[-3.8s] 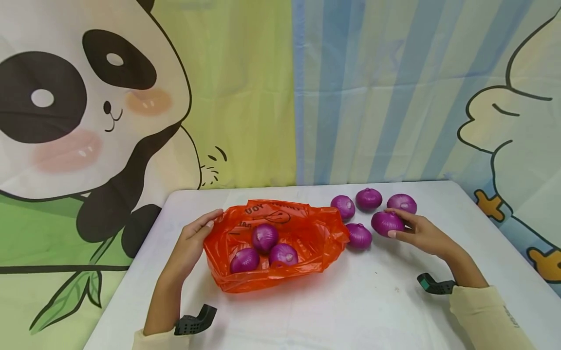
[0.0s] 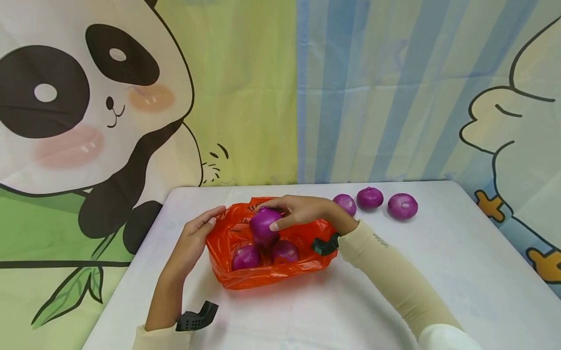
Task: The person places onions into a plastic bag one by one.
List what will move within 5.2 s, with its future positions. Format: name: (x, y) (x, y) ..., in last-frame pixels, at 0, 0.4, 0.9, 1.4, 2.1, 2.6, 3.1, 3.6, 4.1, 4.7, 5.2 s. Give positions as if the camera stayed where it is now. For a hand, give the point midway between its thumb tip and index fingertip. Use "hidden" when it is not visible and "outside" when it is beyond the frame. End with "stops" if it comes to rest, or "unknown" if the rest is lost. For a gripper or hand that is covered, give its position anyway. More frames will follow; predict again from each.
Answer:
purple onion: (266, 227) (263, 230) (261, 241) stops
right hand: (260, 222) (254, 226) (254, 226) (257, 226) (271, 217) (299, 201) (325, 203) (341, 210) (358, 214) (360, 223) (355, 228)

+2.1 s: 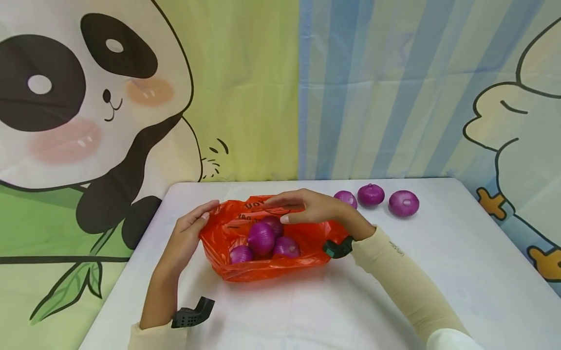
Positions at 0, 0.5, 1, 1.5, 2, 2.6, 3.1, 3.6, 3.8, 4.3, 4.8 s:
right hand: (271, 214) (301, 199) (327, 200) (342, 208) (360, 212) (361, 221) (356, 226) stops

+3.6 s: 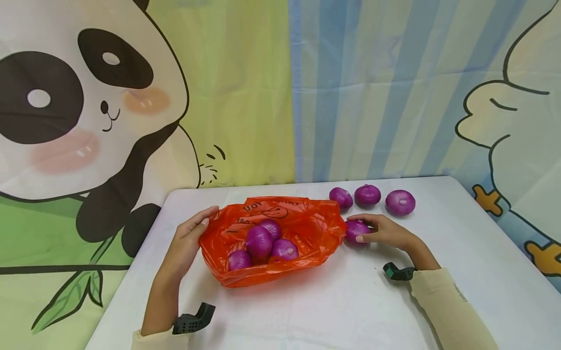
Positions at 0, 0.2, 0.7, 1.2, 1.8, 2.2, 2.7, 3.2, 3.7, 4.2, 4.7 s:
purple onion: (356, 231) (356, 231) (357, 232) (356, 230) (357, 221) (360, 212) (348, 209) (321, 209) (290, 202) (266, 213) (261, 222)
right hand: (352, 231) (351, 231) (352, 230) (352, 228) (355, 219) (358, 211) (345, 209) (317, 209) (285, 200) (257, 212) (250, 221)

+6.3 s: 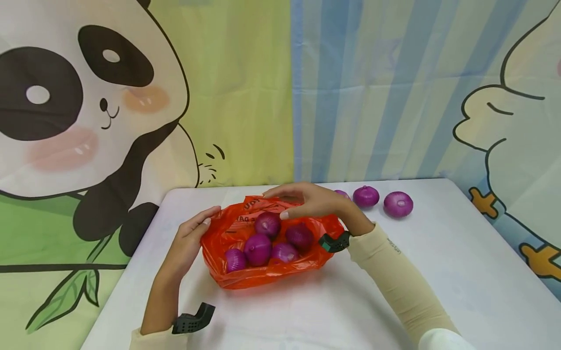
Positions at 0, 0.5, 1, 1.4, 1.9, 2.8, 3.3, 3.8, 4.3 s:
purple onion: (342, 195) (342, 195) (342, 195) (342, 195) (342, 195) (331, 197) (333, 195) (331, 183) (329, 171)
right hand: (270, 208) (294, 193) (318, 187) (329, 181) (334, 184) (322, 197) (323, 194) (322, 181) (321, 167)

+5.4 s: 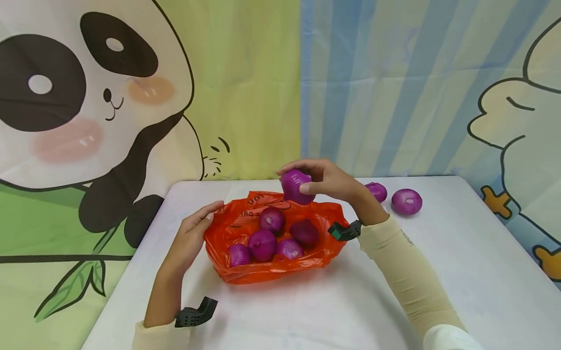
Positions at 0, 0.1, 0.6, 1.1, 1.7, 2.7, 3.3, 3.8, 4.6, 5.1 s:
purple onion: (297, 187) (291, 192) (272, 214) (268, 217) (256, 225) (245, 225) stops
right hand: (288, 180) (281, 186) (259, 212) (253, 217) (247, 212) (276, 200) (293, 194) (329, 185) (376, 173) (376, 174)

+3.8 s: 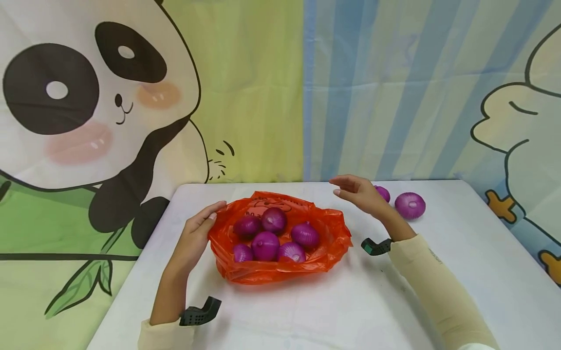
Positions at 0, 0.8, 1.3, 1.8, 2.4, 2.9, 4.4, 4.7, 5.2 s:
purple onion: (380, 194) (380, 194) (380, 194) (375, 195) (373, 197) (363, 187) (326, 180) (314, 183) (297, 197)
right hand: (331, 188) (379, 176) (379, 178) (369, 186) (367, 188) (358, 180) (318, 173) (307, 177) (286, 194)

